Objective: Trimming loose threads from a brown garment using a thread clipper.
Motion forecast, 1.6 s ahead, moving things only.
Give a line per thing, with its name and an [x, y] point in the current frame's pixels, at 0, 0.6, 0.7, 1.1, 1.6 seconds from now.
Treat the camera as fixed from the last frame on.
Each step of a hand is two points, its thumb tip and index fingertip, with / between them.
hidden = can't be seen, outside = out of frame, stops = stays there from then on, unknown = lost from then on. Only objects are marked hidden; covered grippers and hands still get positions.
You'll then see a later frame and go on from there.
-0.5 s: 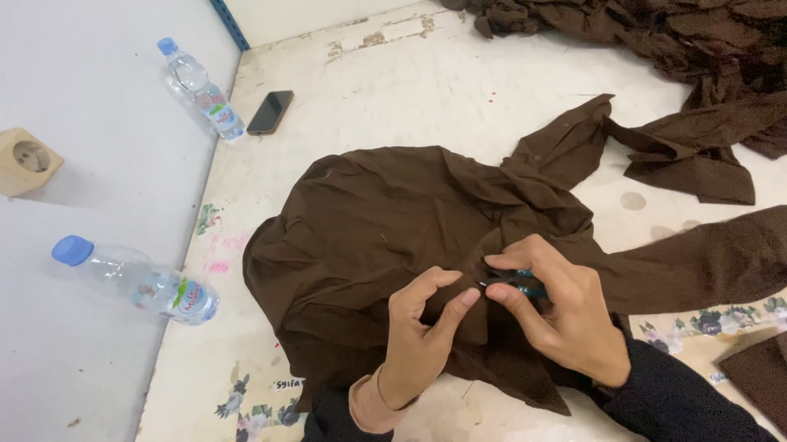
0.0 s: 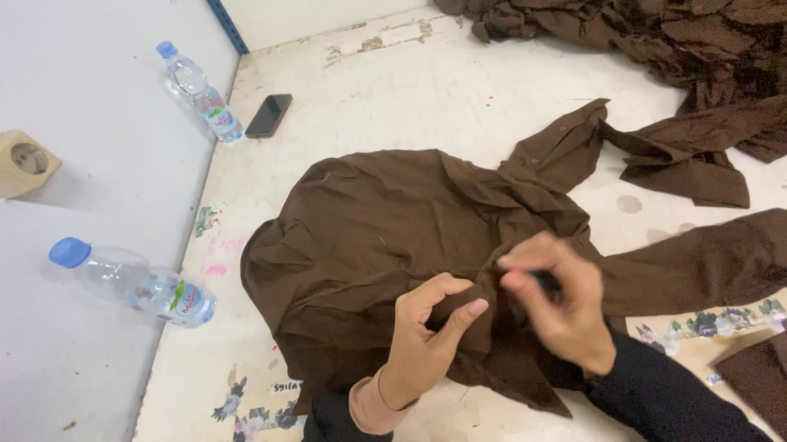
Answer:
black and teal thread clipper: [542, 282] [511, 335] [508, 332] [502, 339] [519, 329]
left hand: [481, 298]/[475, 299] [447, 301]/[435, 230] [453, 304]/[411, 213] [446, 284]/[383, 218] [427, 279]/[360, 218]
right hand: [512, 271]/[511, 259] [503, 311]/[479, 300] [498, 301]/[481, 296] [481, 321]/[466, 302] [492, 303]/[481, 283]

